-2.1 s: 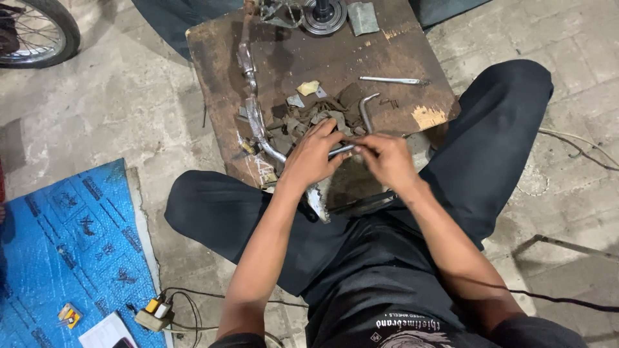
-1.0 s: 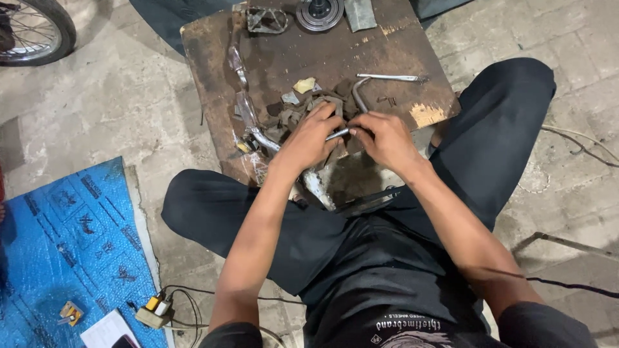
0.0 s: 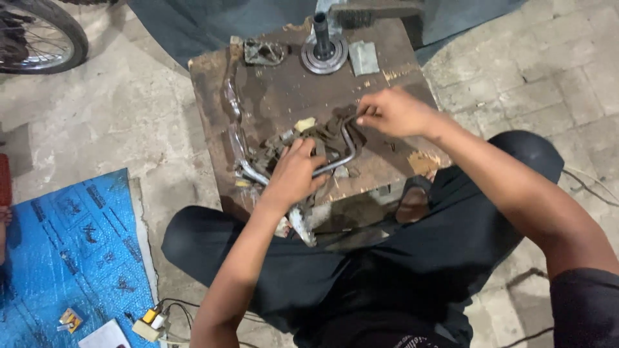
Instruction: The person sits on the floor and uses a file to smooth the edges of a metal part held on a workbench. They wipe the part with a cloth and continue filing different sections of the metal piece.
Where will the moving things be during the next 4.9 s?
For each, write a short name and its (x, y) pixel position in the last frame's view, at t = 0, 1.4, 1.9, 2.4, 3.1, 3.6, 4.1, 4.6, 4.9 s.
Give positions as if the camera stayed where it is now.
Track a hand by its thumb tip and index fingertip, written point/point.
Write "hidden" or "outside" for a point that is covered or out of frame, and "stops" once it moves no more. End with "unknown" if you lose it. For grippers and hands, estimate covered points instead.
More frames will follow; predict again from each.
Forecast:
chrome footpeg bar with bent rod: (253, 173) (238, 160) (235, 151) stops
small dark piece of sandpaper: (359, 115) (347, 138) (351, 135) (344, 136) (338, 137) (340, 136) (336, 133) (335, 140) (340, 137)
left hand: (326, 178)/(321, 167) (327, 155)/(317, 155) (326, 153)/(321, 150) (322, 154)/(319, 150) (315, 156)/(324, 146) (316, 155)/(324, 144) (318, 151)/(325, 140) (317, 159)/(322, 149) (320, 157)/(322, 149)
right hand: (363, 123)/(360, 119) (349, 140)/(350, 135) (352, 137)/(355, 134) (346, 138)/(343, 133) (345, 143)/(337, 139) (351, 137)/(341, 133) (347, 134)/(335, 131) (346, 141)/(333, 139) (349, 139)/(336, 137)

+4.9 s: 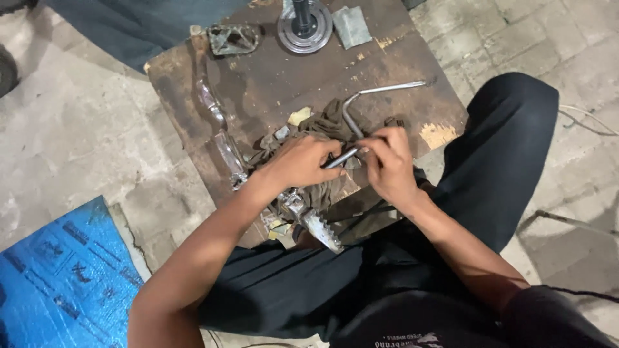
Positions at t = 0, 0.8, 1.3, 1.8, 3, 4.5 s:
small dark piece of sandpaper: (359, 146) (352, 146) (343, 156) (342, 152) (348, 150) (344, 156)
left hand: (338, 168)/(336, 157) (332, 168)/(329, 157) (334, 166)/(330, 161) (331, 165)/(338, 143) stops
right hand: (369, 147)/(355, 147) (359, 150)/(354, 146) (351, 155)/(344, 153) (356, 153)/(344, 153) stops

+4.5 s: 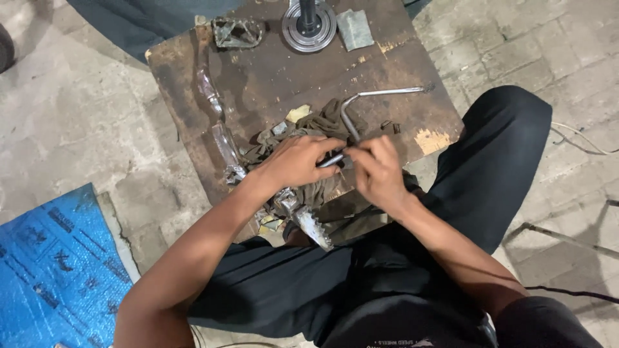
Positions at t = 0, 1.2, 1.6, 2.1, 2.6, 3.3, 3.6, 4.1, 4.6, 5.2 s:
chrome footpeg bar with bent rod: (237, 173) (234, 171) (233, 171) (230, 169) (226, 170) (223, 167) stops
small dark piece of sandpaper: (346, 153) (352, 149) (358, 146) (355, 144) (355, 148) (347, 159) (342, 168) (349, 159) stops
dark brown rag: (324, 118) (324, 118) (324, 118) (324, 118) (324, 118) (324, 118) (324, 118) (324, 118) (324, 118) (314, 99)
grey-beige rag: (287, 159) (287, 159) (287, 159) (287, 159) (287, 159) (287, 159) (287, 159) (287, 159) (287, 159) (302, 163)
left hand: (336, 165)/(341, 143) (332, 168)/(343, 150) (330, 172)/(341, 156) (325, 180)/(342, 160) (320, 188)/(335, 164) (330, 175)/(337, 158) (328, 177)/(332, 154) (329, 174)/(332, 151) (334, 167)/(334, 149) (304, 110)/(303, 102)
right hand: (359, 151)/(348, 152) (364, 148)/(351, 147) (369, 147)/(355, 145) (367, 144)/(353, 144) (366, 150)/(353, 148) (357, 162)/(348, 159) (352, 168)/(343, 168) (356, 162)/(345, 159) (357, 161)/(346, 158) (354, 157)/(346, 155)

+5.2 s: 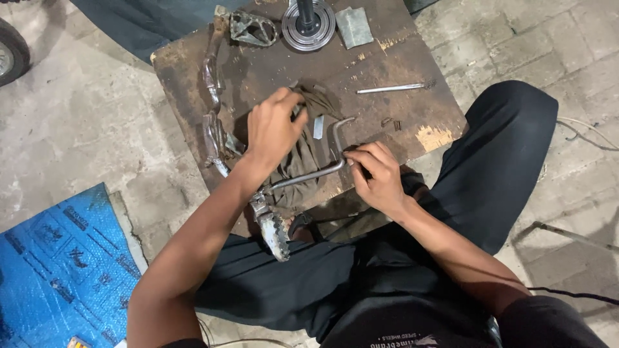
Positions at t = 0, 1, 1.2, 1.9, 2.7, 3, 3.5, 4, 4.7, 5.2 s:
small dark piece of sandpaper: (346, 156) (346, 154) (351, 149) (347, 150) (344, 148) (342, 145) (343, 146) (341, 133) (342, 146) (341, 143)
dark brown rag: (309, 100) (261, 73) (270, 81) stops
grey-beige rag: (295, 162) (283, 150) (284, 153) (264, 131) stops
left hand: (302, 111)/(301, 103) (284, 100)/(282, 97) (303, 116)/(302, 111) (331, 169)/(318, 164) (335, 164)/(319, 159) stops
right hand: (352, 156)/(343, 154) (349, 156)/(344, 155) (356, 151)/(350, 149) (351, 154)/(350, 149) (346, 148)/(347, 144) (344, 147)/(346, 143) (346, 148)/(347, 145) (345, 138)/(345, 135) (346, 149)/(345, 146) (348, 145)/(346, 140)

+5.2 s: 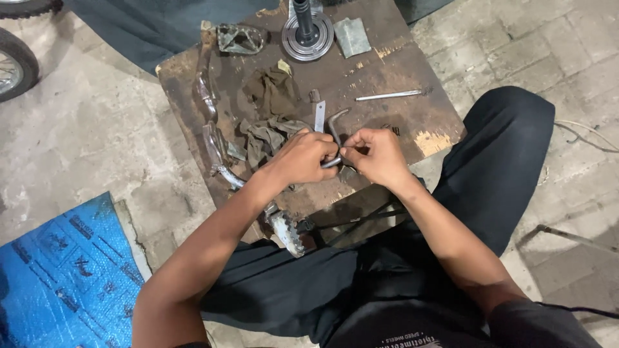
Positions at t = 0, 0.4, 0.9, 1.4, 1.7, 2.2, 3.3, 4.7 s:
left hand: (335, 169)/(322, 165) (333, 170)/(321, 164) (335, 170)/(324, 158) (333, 172)/(331, 152) stops

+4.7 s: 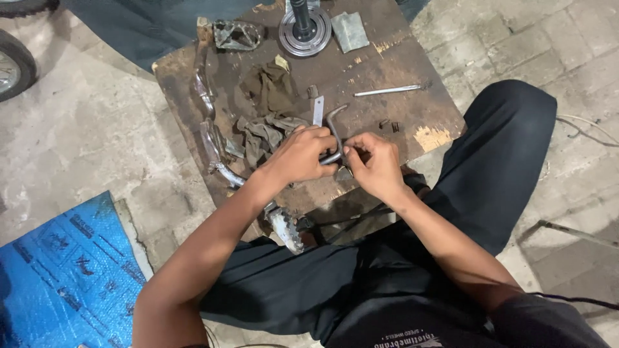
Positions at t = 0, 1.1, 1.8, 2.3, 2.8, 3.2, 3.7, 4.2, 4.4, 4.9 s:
small dark piece of sandpaper: (345, 148) (333, 154) (333, 150) (339, 149) (339, 153) (340, 148) (340, 146) (335, 134) (336, 144) (335, 140)
left hand: (335, 166)/(331, 153) (332, 170)/(328, 155) (337, 161)/(326, 156) (332, 165)/(331, 154) (333, 165)/(329, 156) (331, 164)/(330, 155) (332, 165)/(329, 154) (337, 166)/(326, 150) (335, 168)/(325, 143) (330, 168)/(333, 111)
right hand: (347, 149)/(347, 147) (339, 158)/(337, 156) (337, 152)/(334, 151) (342, 150)/(339, 149) (343, 158)/(337, 151) (344, 154)/(337, 146) (341, 148)/(340, 144) (337, 140)/(334, 136) (341, 148)/(337, 146) (337, 146)/(337, 144)

